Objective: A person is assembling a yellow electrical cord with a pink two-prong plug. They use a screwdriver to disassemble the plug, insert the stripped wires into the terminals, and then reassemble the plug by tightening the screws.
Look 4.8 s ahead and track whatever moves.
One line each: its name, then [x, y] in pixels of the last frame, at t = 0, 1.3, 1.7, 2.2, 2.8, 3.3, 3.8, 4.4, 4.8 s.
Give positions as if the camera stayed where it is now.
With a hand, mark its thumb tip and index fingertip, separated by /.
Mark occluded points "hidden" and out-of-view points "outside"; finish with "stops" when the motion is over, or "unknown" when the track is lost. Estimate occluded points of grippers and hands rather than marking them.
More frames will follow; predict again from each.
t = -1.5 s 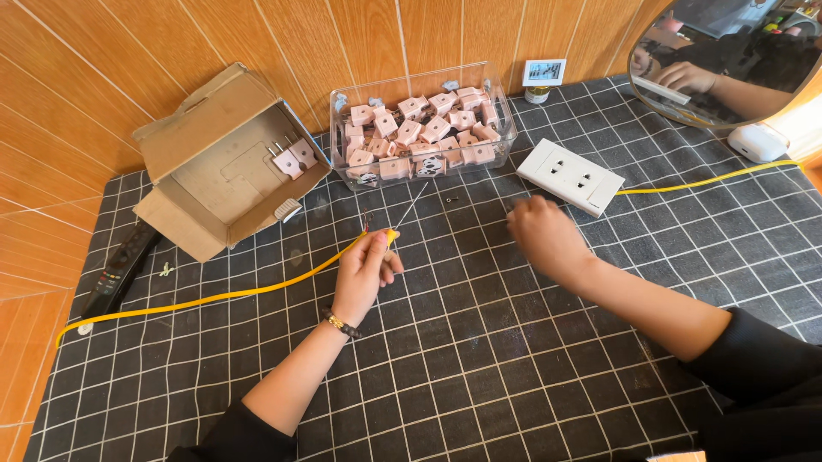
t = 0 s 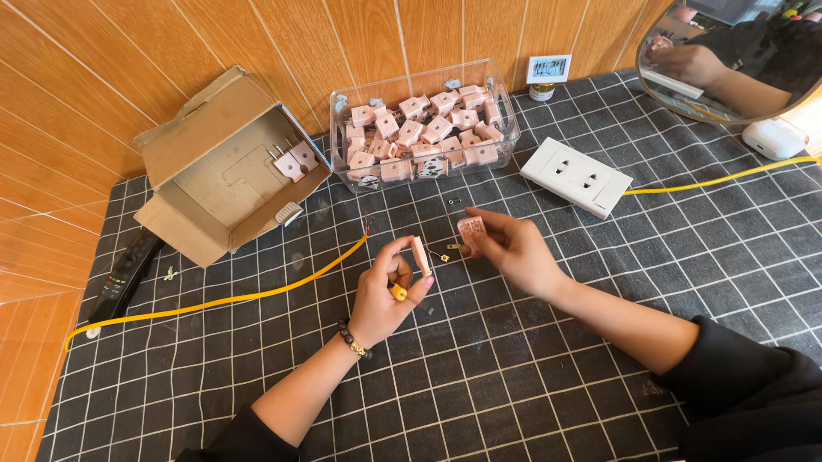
yellow-handled screwdriver: [403, 291] [404, 286] [403, 285] [402, 282] [402, 278] [413, 249] stops
pink plug shell half: [471, 231] [546, 218] stops
pink plug shell half: [421, 255] [519, 215] [520, 224] [530, 213] stops
metal plug prong with terminal: [456, 246] [456, 246] [456, 246] [456, 246] [465, 255] [482, 247] [480, 237] [471, 253] [481, 233]
left hand: [427, 279]/[412, 243] [425, 274]/[412, 238] [425, 273]/[413, 239] [425, 273]/[416, 241] [421, 268]/[417, 244] [413, 261]/[414, 242] [414, 261]/[416, 244] [413, 262]/[410, 240] [410, 255]/[410, 241]
right hand: [473, 242]/[463, 219] [527, 217]/[529, 217] [528, 220]/[525, 216] [500, 224]/[491, 207] [477, 261]/[468, 257] [471, 266]/[464, 253] [483, 223]/[474, 225] [471, 253]/[466, 250] [478, 230]/[464, 234]

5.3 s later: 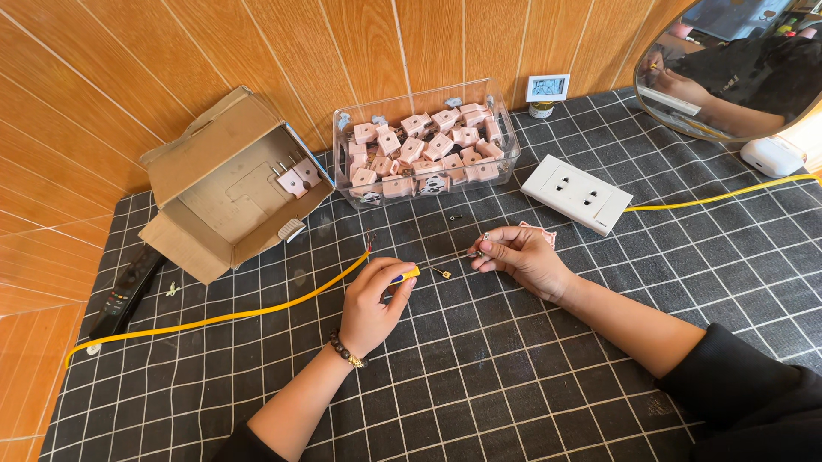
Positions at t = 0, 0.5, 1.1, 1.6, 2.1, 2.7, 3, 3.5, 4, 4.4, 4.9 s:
yellow-handled screwdriver: [415, 272] [416, 275] [415, 279] [416, 275] [415, 273] [416, 277] [420, 279] [416, 298] [419, 305] [423, 316] [414, 291]
metal plug prong with terminal: [478, 248] [483, 245] [481, 250] [480, 246] [480, 248] [480, 247] [476, 250] [473, 253] [464, 260] hidden hidden
metal plug prong with terminal: [442, 272] [442, 272] [442, 272] [442, 272] [442, 272] [442, 272] [442, 272] [442, 272] [442, 272] [450, 274] [460, 276]
left hand: [411, 277]/[415, 266] [408, 277]/[418, 267] [402, 272]/[414, 273] [414, 279]/[416, 260] [410, 277]/[414, 264] [406, 272]/[415, 271] [410, 272]/[418, 269] [430, 291]/[416, 298] [412, 299]/[434, 277] [419, 308]/[444, 283] [426, 294]/[426, 261]
right hand: [479, 244]/[472, 243] [481, 245]/[479, 247] [477, 250]/[474, 253] [479, 247]/[476, 249] [479, 248]/[475, 248] [479, 248]/[475, 250] [476, 252]/[473, 253] [472, 255]/[471, 253] [468, 267]/[464, 254] [456, 291]/[449, 281] [464, 276]/[455, 273]

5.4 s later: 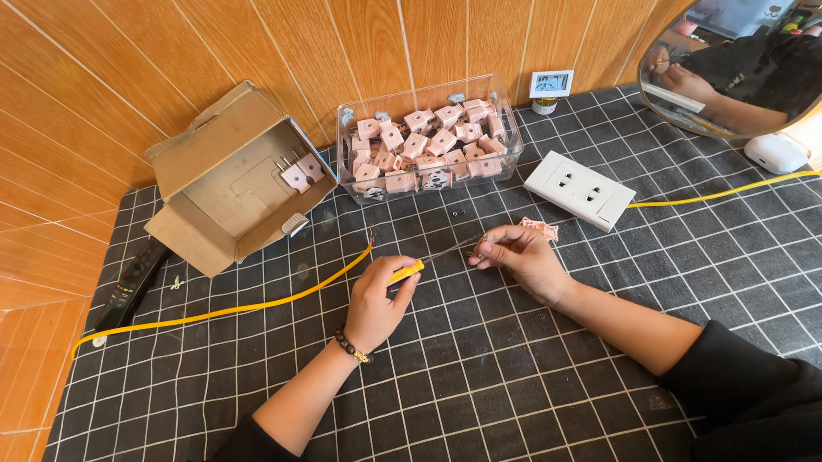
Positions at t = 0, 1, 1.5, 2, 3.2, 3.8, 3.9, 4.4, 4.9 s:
yellow-handled screwdriver: [419, 266] [418, 267] [417, 266] [420, 271] [419, 266] [418, 267] [419, 270] [419, 271] [452, 312]
left hand: [416, 274]/[415, 262] [413, 274]/[417, 266] [409, 272]/[415, 263] [413, 276]/[423, 264] [417, 272]/[420, 252] [409, 266]/[415, 259] [407, 266]/[416, 266] [404, 264]/[416, 269] [450, 310]/[451, 305]
right hand: [480, 246]/[478, 246] [487, 238]/[482, 235] [483, 243]/[480, 239] [485, 240]/[482, 237] [483, 240]/[481, 236] [482, 241]/[480, 237] [482, 241]/[480, 237] [481, 239]/[480, 235] [487, 230]/[485, 230]

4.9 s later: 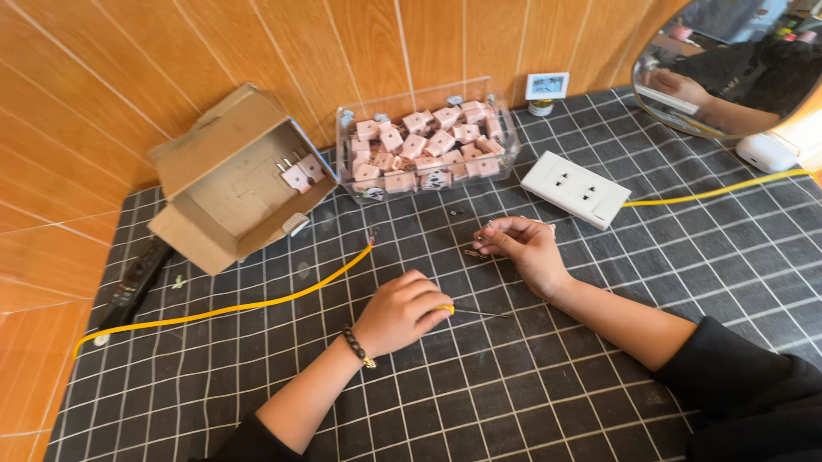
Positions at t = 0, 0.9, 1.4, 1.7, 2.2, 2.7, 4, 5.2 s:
yellow-handled screwdriver: [450, 309] [447, 312] [447, 312] [447, 312] [447, 312] [424, 277] [415, 268] [413, 271]
yellow electrical cord: [235, 308] [246, 313] [267, 328] [267, 330] [269, 326] [272, 315] stops
metal plug prong with terminal: [480, 235] [473, 246] [469, 266] [468, 266] [470, 254] stops
left hand: [449, 307]/[449, 302] [399, 266]/[398, 259] [436, 300]/[443, 295] [441, 305]/[448, 298] [456, 328]/[445, 301] [427, 288]/[416, 270] [412, 276]/[414, 257] [405, 271]/[411, 261]
right hand: [484, 229]/[482, 229] [475, 246]/[472, 241] [469, 266]/[466, 261] [469, 265]/[465, 261] [471, 250]/[465, 250] [474, 242]/[471, 239] stops

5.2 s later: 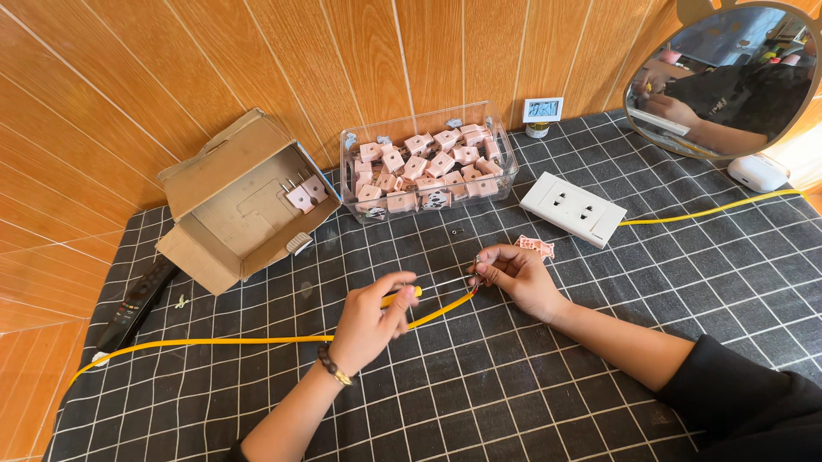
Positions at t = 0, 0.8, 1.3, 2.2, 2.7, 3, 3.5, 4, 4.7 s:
yellow-handled screwdriver: [416, 291] [392, 272] [397, 281] stops
metal plug prong with terminal: [474, 271] [479, 262] [479, 262] [465, 251] stops
left hand: [409, 292]/[415, 281] [389, 280]/[392, 268] [437, 317]/[444, 309] [433, 313]/[438, 298] [435, 317]/[441, 307] stops

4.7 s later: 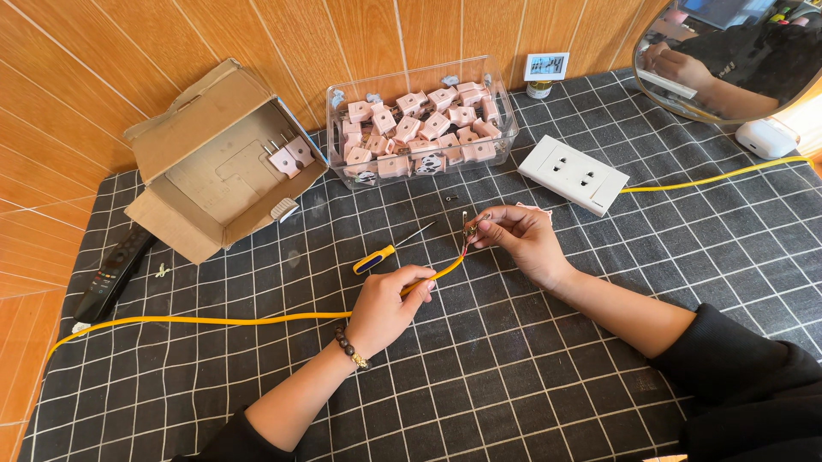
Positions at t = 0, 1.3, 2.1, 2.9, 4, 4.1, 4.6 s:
yellow-handled screwdriver: [390, 249] [390, 249] [390, 249] [389, 250] [406, 254] [408, 254] [414, 258]
yellow electrical cord: [258, 321] [258, 321] [256, 324] [258, 307] stops
left hand: [426, 283]/[436, 276] [426, 283]/[437, 276] [424, 280]/[433, 273] [391, 262]/[393, 244] [396, 252]/[400, 251] [396, 254]/[400, 254] [403, 263]/[417, 254]
right hand: [479, 220]/[472, 219] [480, 223]/[474, 222] [474, 229]/[468, 225] stops

